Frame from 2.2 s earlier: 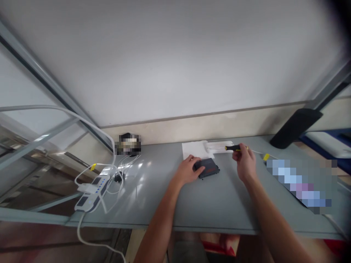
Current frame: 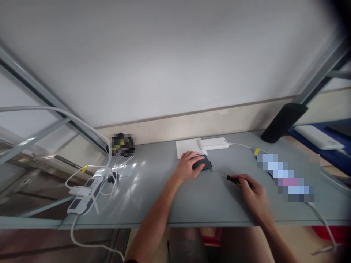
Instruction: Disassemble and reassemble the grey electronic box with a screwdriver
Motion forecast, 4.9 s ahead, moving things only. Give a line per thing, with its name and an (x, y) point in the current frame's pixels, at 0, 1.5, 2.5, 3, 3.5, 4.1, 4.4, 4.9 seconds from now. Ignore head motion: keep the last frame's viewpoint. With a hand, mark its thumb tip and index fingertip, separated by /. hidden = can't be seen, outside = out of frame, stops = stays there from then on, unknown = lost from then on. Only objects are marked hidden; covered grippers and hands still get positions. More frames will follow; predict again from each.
black and yellow screwdriver: (233, 180) (232, 180) (233, 176) (215, 143) (222, 143) (226, 145) stops
left hand: (203, 165)/(205, 159) (180, 151)/(180, 151) (183, 152)/(184, 152) (203, 171)/(200, 158) (200, 168)/(202, 157) (198, 160)/(197, 154) stops
right hand: (239, 178)/(232, 178) (240, 178)/(232, 178) (240, 175)/(235, 175) (223, 135)/(216, 140) (231, 136)/(225, 140) (235, 136)/(229, 141) stops

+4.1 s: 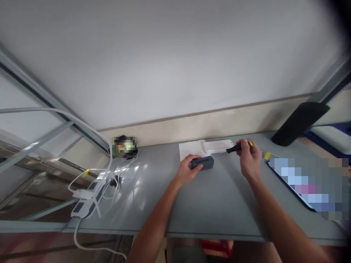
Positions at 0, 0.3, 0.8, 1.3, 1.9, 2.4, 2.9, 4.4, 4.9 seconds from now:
black and yellow screwdriver: (233, 149) (234, 148) (234, 149) (230, 147) (219, 139) (222, 140) stops
right hand: (243, 140)/(236, 145) (245, 140)/(238, 145) (244, 140)/(237, 145) (235, 136)/(233, 143) (225, 135)/(223, 127) (229, 136)/(227, 127) (228, 136)/(226, 130) (231, 135)/(226, 130) (227, 137)/(225, 130)

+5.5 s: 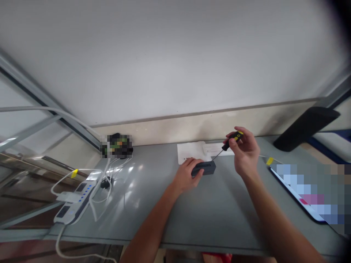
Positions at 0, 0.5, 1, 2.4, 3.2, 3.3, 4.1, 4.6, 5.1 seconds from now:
left hand: (203, 170)/(205, 164) (203, 170)/(204, 164) (204, 169)/(206, 162) (210, 168)/(210, 164) (212, 169)/(210, 162) (212, 170)/(210, 162) (209, 167)/(209, 162) (209, 168)/(211, 164) (206, 168)/(211, 165)
right hand: (229, 140)/(235, 129) (228, 141)/(233, 130) (232, 140)/(230, 133) (234, 141)/(229, 136) (232, 142)/(228, 135) (228, 143)/(229, 135) (230, 142)/(230, 135) (233, 141)/(228, 133) (234, 139)/(232, 135)

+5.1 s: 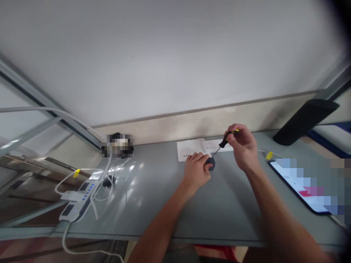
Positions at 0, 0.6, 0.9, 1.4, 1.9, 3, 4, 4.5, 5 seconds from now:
left hand: (206, 164)/(210, 161) (206, 164)/(210, 160) (206, 164)/(211, 160) (206, 164)/(211, 159) (210, 164)/(211, 160) stops
right hand: (232, 134)/(230, 130) (232, 132)/(229, 126) (232, 133)/(230, 126) (233, 133)/(230, 127) (224, 140)/(224, 133) (224, 138)/(227, 131) (222, 139)/(225, 131) (225, 140)/(223, 134) (233, 136)/(227, 133)

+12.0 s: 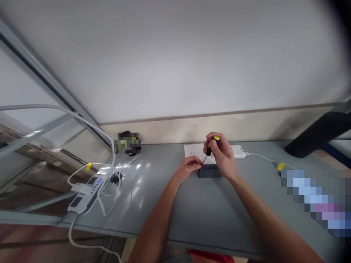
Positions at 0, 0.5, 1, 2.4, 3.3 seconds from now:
grey electronic box: (210, 171) (216, 172) stops
black and yellow screwdriver: (211, 148) (220, 149) (221, 147) (245, 142) (235, 172)
left hand: (202, 167)/(202, 166) (209, 167)/(209, 167) (207, 166)/(208, 166) (188, 154)/(191, 153) (210, 167)/(213, 167)
right hand: (212, 141)/(208, 138) (221, 146)/(221, 137) (221, 148)/(222, 136) (252, 138)/(254, 134) (227, 171)/(227, 171)

